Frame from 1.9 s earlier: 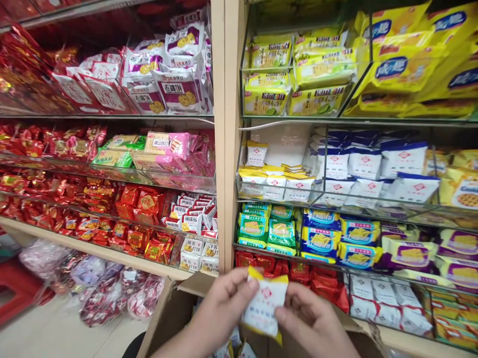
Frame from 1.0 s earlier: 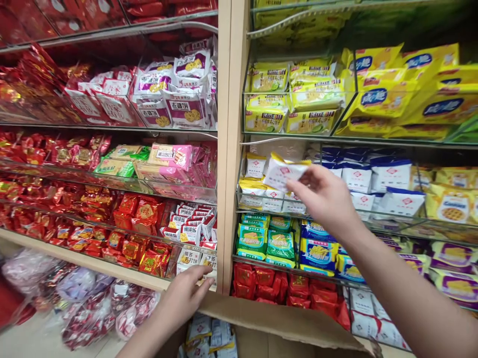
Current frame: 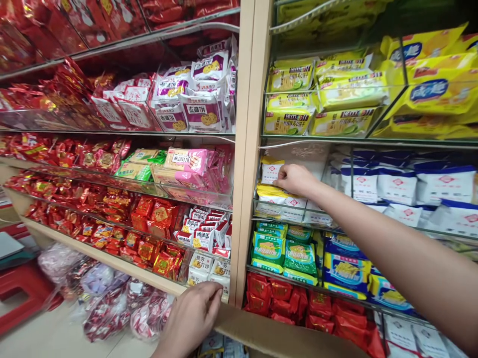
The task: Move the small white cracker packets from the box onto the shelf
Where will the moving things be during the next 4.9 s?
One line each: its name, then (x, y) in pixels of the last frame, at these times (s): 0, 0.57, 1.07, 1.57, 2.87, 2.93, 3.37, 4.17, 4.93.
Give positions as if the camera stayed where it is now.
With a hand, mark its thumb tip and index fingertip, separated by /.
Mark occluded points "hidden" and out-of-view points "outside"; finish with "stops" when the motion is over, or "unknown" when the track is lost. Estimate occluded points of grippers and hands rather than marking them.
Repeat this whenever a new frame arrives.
white cracker packet with yellow edges: hidden hidden hidden hidden outside (309, 352) (302, 164) (290, 172) (289, 172)
left hand: (219, 291)/(223, 294) (218, 291)/(222, 293) (221, 293)/(222, 294) (221, 293)/(223, 292) outside/(302, 341) (274, 334)/(286, 315) (229, 290)/(231, 284) (227, 297)/(229, 289) (226, 293)/(229, 288)
right hand: (275, 183)/(280, 183) (287, 264)/(287, 271) unknown

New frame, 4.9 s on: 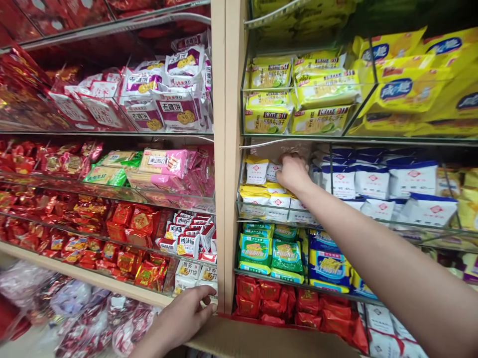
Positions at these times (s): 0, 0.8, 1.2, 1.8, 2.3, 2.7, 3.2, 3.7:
white cracker packet with yellow edges: hidden hidden hidden hidden (295, 355) (308, 181) (275, 169) (275, 171)

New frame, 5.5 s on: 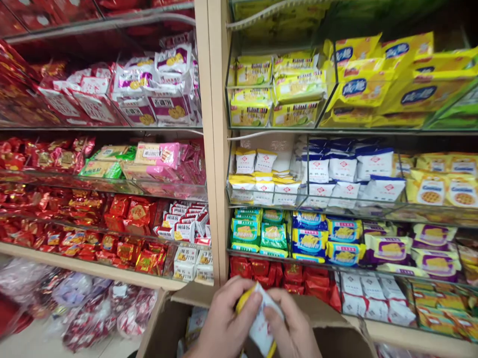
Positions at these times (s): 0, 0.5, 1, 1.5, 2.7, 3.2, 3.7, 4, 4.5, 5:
white cracker packet with yellow edges: (261, 318) (265, 296) (278, 202) (243, 166) stops
white cracker packet with yellow edges: hidden hidden hidden hidden hidden hidden (252, 316) (257, 282) (286, 197) (265, 161)
left hand: (255, 296)/(258, 292) (255, 268)/(256, 282) (221, 260)/(223, 260) (211, 269)/(214, 275) (214, 273)/(217, 279) (212, 275)/(214, 280) (241, 297)/(242, 280) (246, 262)/(250, 283) (220, 255)/(224, 256) (218, 267)/(221, 273)

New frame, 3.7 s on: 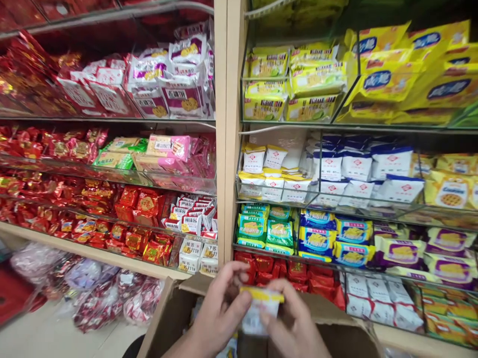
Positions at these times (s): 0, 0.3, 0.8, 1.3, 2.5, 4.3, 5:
white cracker packet with yellow edges: (259, 309) (264, 276) (298, 192) (273, 157) stops
left hand: (249, 289)/(249, 274) (254, 256)/(257, 277) (228, 248)/(230, 250) (224, 261)/(226, 266) (224, 266)/(227, 271) (225, 268)/(227, 275) (227, 266)/(230, 268)
right hand: (260, 313)/(261, 303) (275, 254)/(268, 263) (293, 222)/(297, 202) (274, 160)/(280, 154) (279, 157)/(280, 151) unknown

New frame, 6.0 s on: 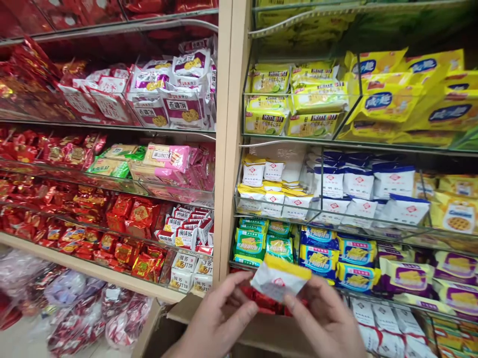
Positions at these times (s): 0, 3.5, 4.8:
white cracker packet with yellow edges: (279, 280) (253, 174) (253, 174)
white cracker packet with yellow edges: hidden (254, 324) (275, 176)
left hand: (252, 302)/(254, 279) (247, 297)/(248, 269) (204, 286)/(206, 281)
right hand: (290, 294)/(290, 279) (275, 333)/(273, 306) (280, 181)/(285, 167)

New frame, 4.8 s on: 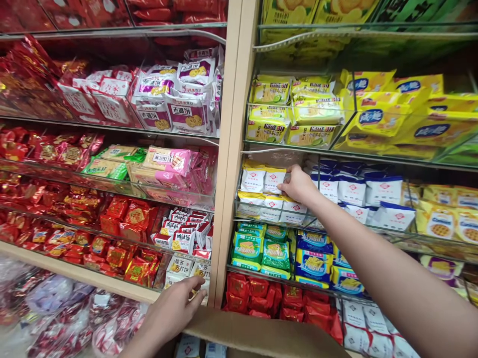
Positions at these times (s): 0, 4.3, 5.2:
right hand: (279, 186)/(285, 172) (377, 227)/(434, 201) unknown

